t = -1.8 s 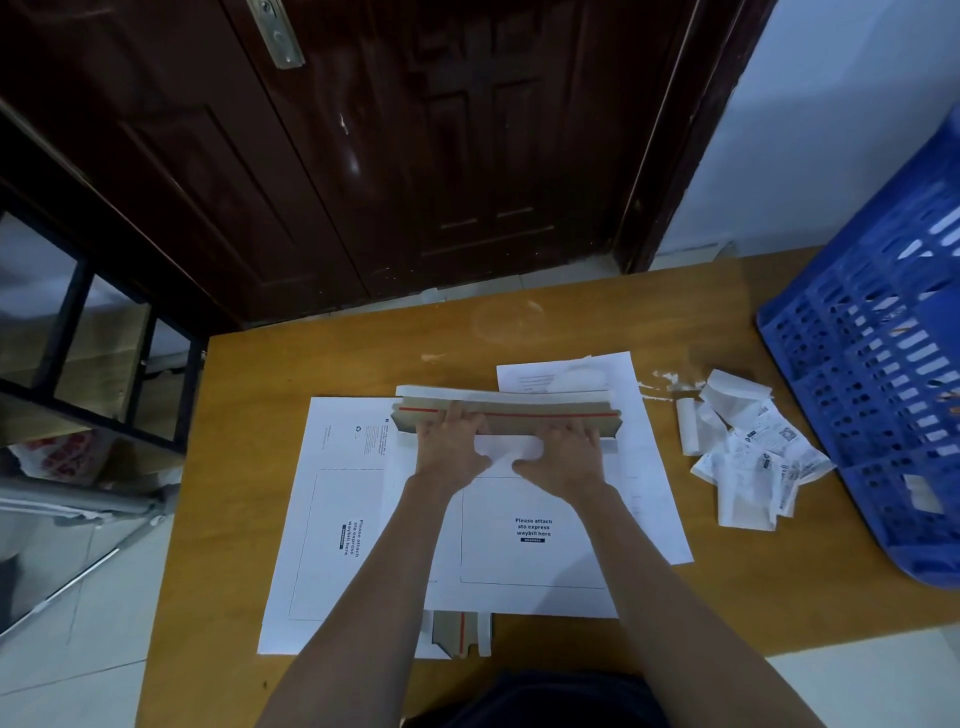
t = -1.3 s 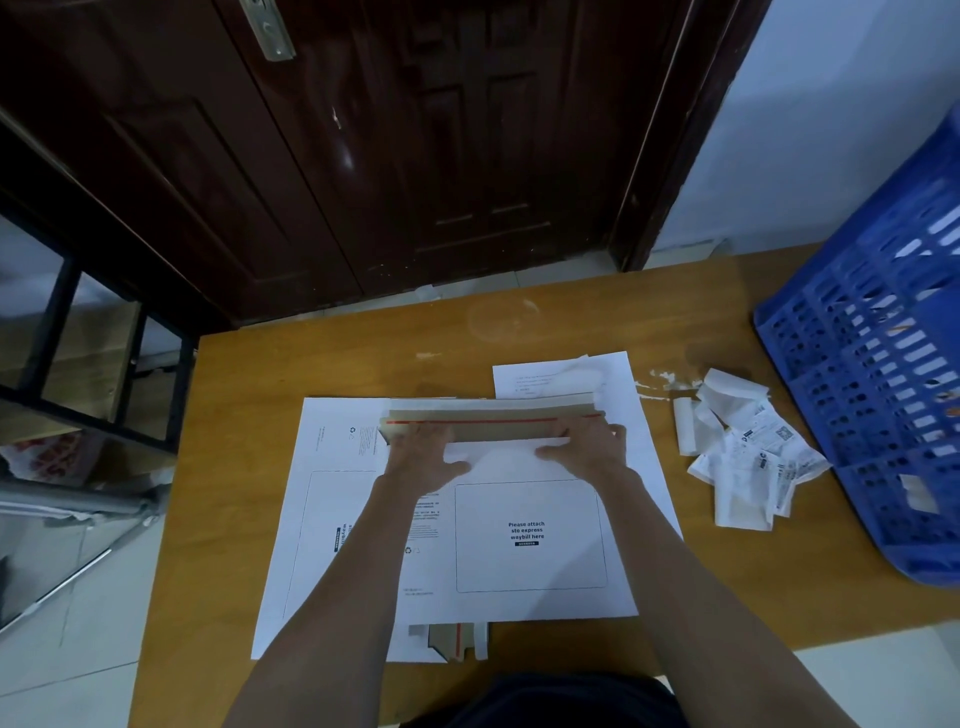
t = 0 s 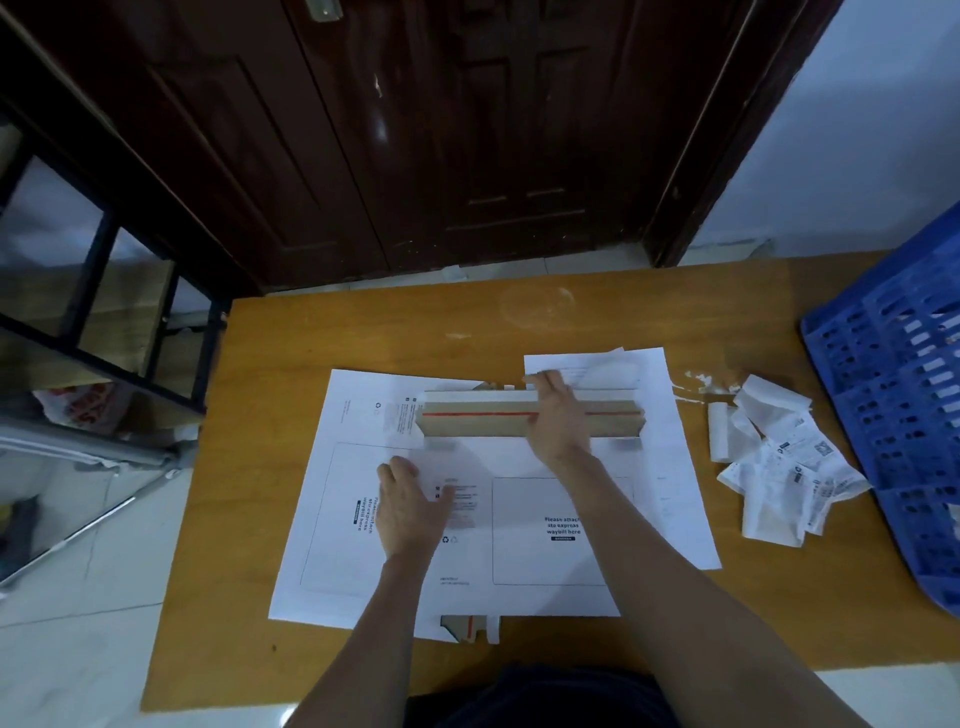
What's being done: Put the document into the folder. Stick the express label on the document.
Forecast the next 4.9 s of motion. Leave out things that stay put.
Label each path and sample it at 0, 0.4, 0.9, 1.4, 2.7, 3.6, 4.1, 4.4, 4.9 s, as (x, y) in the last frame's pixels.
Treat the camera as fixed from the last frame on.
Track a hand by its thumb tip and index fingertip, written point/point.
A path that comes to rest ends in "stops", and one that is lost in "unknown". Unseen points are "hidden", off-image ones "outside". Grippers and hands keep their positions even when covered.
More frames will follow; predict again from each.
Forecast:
left hand: (452, 483)/(413, 473) (450, 491)/(415, 465) (455, 484)/(435, 434) (457, 502)/(431, 444) (442, 476)/(446, 446) (618, 482)/(615, 439) (618, 496)/(620, 440) (617, 477)/(619, 443) (719, 461)/(717, 457)
right hand: (541, 415)/(527, 377) (496, 440)/(476, 418) (466, 488)/(445, 439) (447, 491)/(444, 445) (481, 462)/(475, 432) (626, 464)/(627, 442) (622, 487)/(625, 444) (637, 484)/(627, 446) (759, 517)/(763, 485)

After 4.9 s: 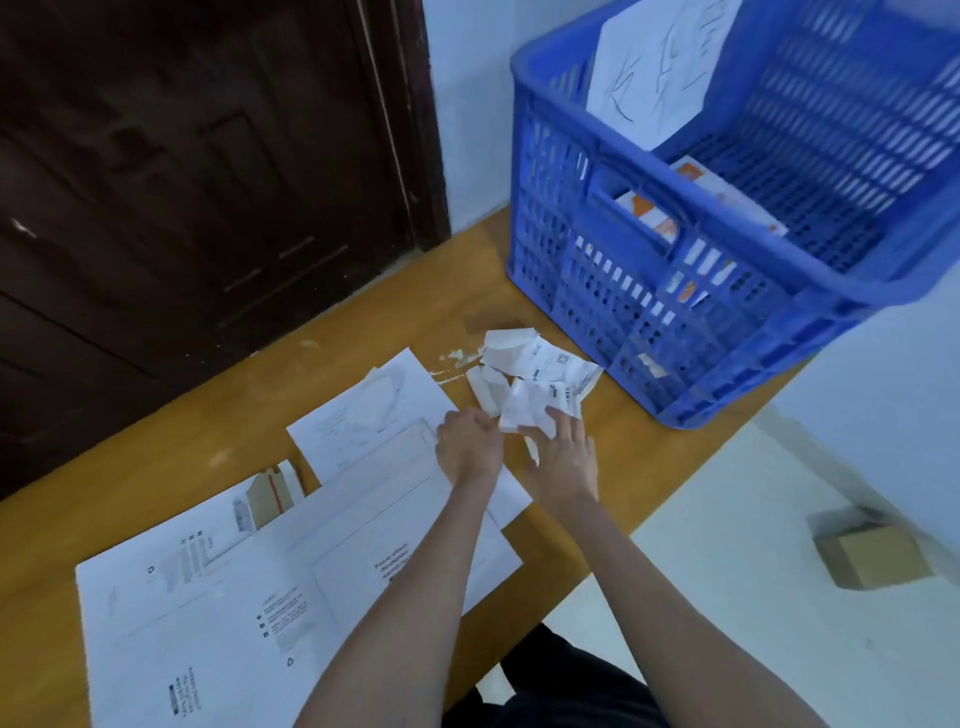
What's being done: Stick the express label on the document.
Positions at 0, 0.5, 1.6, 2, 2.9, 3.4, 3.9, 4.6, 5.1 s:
printed express label: hidden hidden (486, 409) (481, 410) (483, 428) (464, 409) (462, 424) (473, 419) (463, 418)
left hand: (480, 420)/(483, 416) (520, 423)/(520, 428) (482, 399)/(482, 398) (486, 390)/(480, 400) (471, 412)/(478, 415) (435, 420)/(442, 416) (453, 399)/(457, 408) (446, 406)/(454, 415) (433, 392)/(453, 408)
right hand: (527, 447)/(522, 419) (558, 459)/(551, 430) (493, 404)/(484, 399) (489, 400)/(485, 399) (489, 404)/(480, 404) (490, 405)/(472, 407) (460, 413)/(461, 410) (483, 395)/(474, 406) (454, 411)/(457, 414)

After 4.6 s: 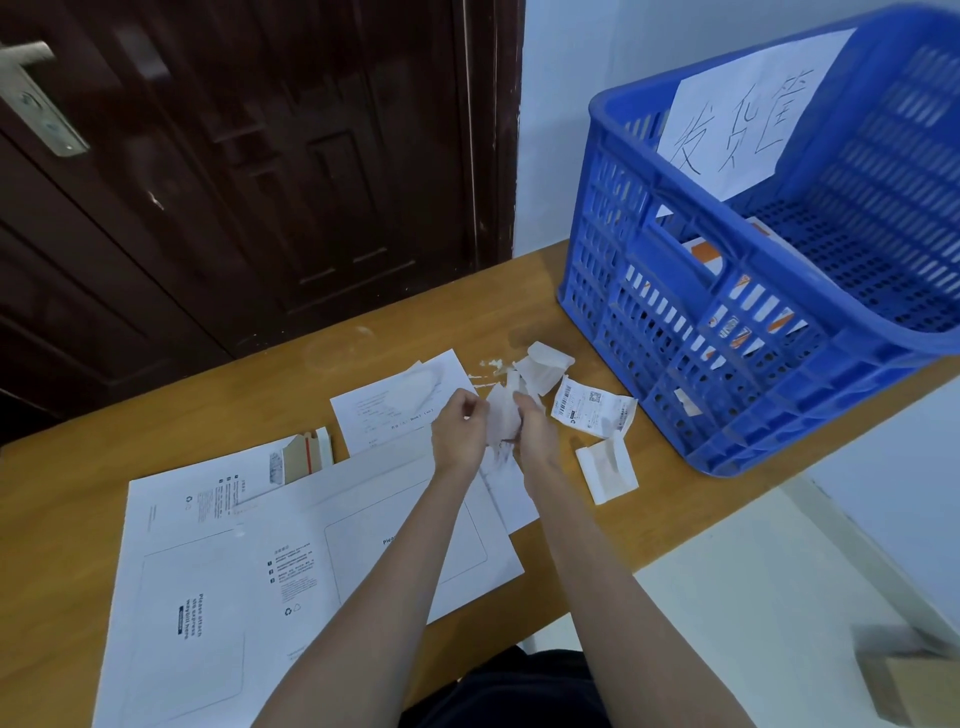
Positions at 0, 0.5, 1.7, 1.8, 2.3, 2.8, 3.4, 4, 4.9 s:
printed express label: (501, 417) (492, 415) (474, 416) (474, 419) (480, 420) (474, 416) (473, 420) (480, 427) (480, 426)
left hand: (478, 400)/(484, 410) (469, 385)/(484, 404) (453, 385)/(470, 404) (442, 379)/(451, 406) (445, 399)/(467, 421) (429, 392)/(448, 412) (424, 399)/(440, 417) (465, 388)/(464, 409) (450, 405)/(460, 418)
right hand: (515, 396)/(504, 406) (485, 405)/(487, 408) (499, 387)/(495, 403) (499, 382)/(502, 404) (500, 393)/(495, 416) (515, 367)/(490, 401) (485, 392)/(496, 400) (489, 388)/(493, 396) (503, 385)/(508, 388)

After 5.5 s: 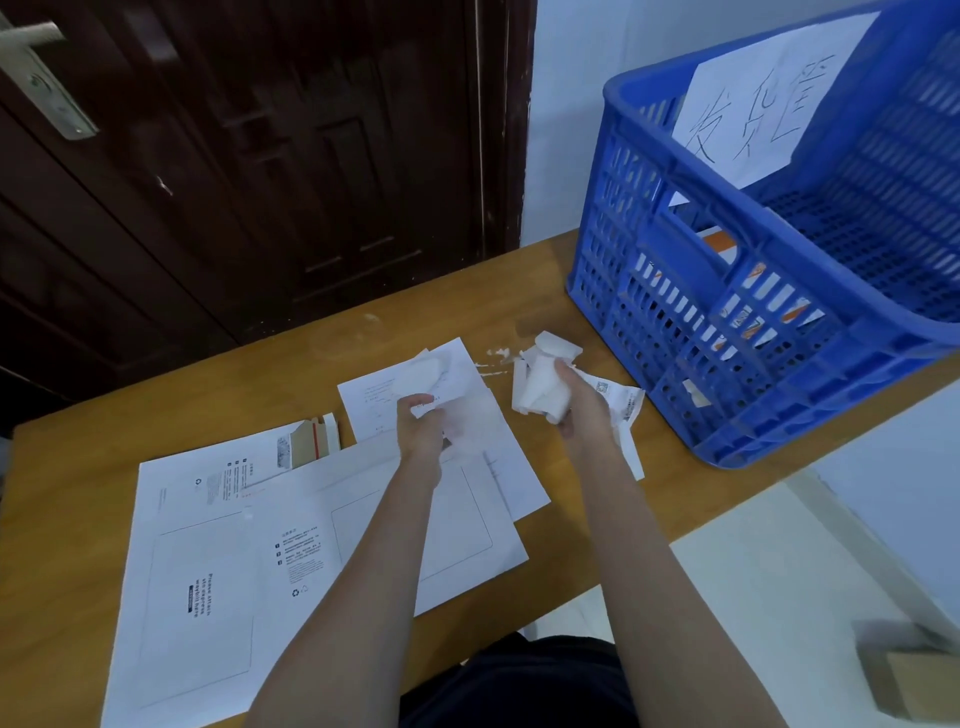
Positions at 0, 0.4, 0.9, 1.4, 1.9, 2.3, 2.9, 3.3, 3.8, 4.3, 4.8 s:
printed express label: (465, 422) (525, 388) (539, 408) (475, 425) (422, 474) (407, 495) (401, 499) stops
white label backing paper: (543, 387) (556, 393) (574, 414) (532, 405) stops
left hand: (441, 416)/(436, 397) (514, 411)/(520, 381) (523, 395)/(540, 377) (463, 419)/(473, 403) (401, 454)/(410, 447) (379, 487)/(376, 486) (377, 491)/(361, 496) (374, 491)/(360, 497) (372, 491)/(360, 497) (371, 495)/(359, 498) (382, 487)/(354, 504)
right hand: (549, 364)/(551, 376) (567, 369)/(572, 377) (574, 378)/(576, 382) (454, 443)/(467, 430) (440, 442)/(455, 443) (423, 476)/(428, 488) (410, 470)/(423, 478) (412, 469)/(427, 477) (414, 468)/(429, 475) (413, 472)/(428, 478) (386, 486)/(436, 462)

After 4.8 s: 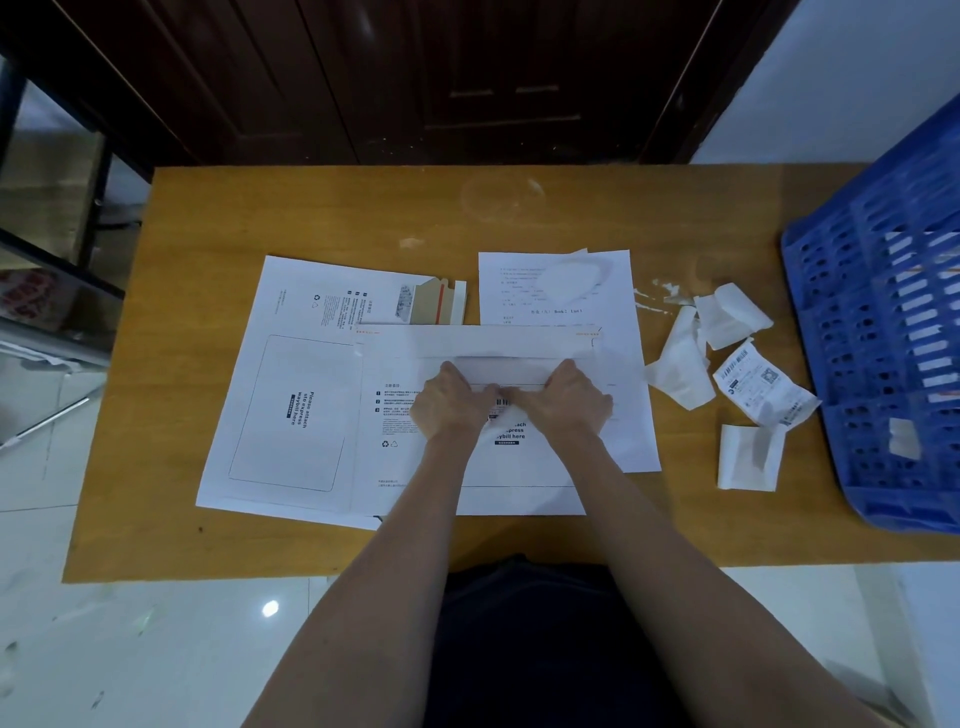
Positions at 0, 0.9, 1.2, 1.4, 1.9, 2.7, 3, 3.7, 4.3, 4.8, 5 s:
printed express label: (506, 405) (514, 415) (524, 437) (529, 449) (532, 477) (526, 502) (521, 499) (521, 500) (539, 482) stops
left hand: (495, 381)/(460, 385) (491, 407)/(457, 385) (496, 432)/(468, 396) (499, 442)/(471, 396) (491, 433)/(458, 426) (503, 482)/(470, 440) (500, 480)/(440, 442) (489, 473)/(450, 448) (440, 443)/(429, 412) (560, 393)/(542, 371) (628, 367)/(558, 352)
right hand: (500, 383)/(555, 379) (524, 389)/(548, 386) (521, 414)/(545, 404) (524, 430)/(548, 425) (526, 457)/(544, 434) (527, 479)/(538, 447) (504, 472)/(542, 439) (519, 476)/(540, 446) (582, 450)/(624, 420) (604, 399)/(608, 426) (633, 369)/(597, 385)

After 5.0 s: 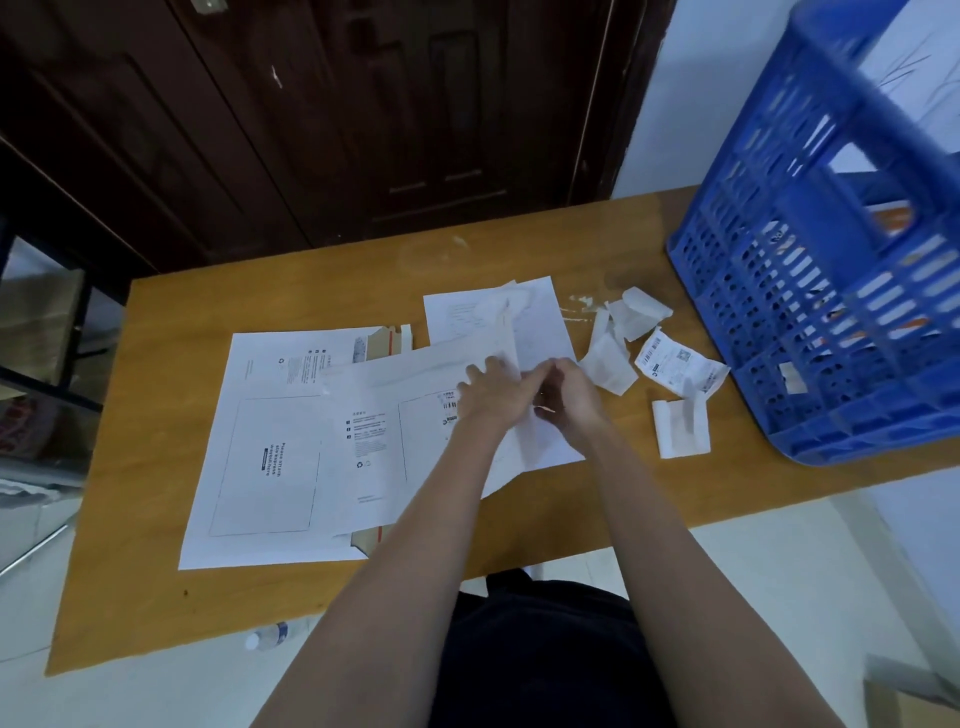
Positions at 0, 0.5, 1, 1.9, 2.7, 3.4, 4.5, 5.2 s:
white and orange express envelope: (427, 422) (422, 392) (428, 328) (467, 320) (540, 250) outside outside (922, 252)
left hand: (547, 359)/(494, 363) (480, 299)/(460, 297) (430, 242)/(413, 230) (357, 322)/(355, 315) (399, 233)/(406, 219) (895, 29)/(893, 22) (923, 157)/(906, 154) (834, 268)/(814, 269)
right hand: (554, 362)/(526, 379) (520, 332)/(498, 353) (457, 327)/(455, 357) (566, 298)/(604, 310) (693, 220)/(753, 241) outside outside outside

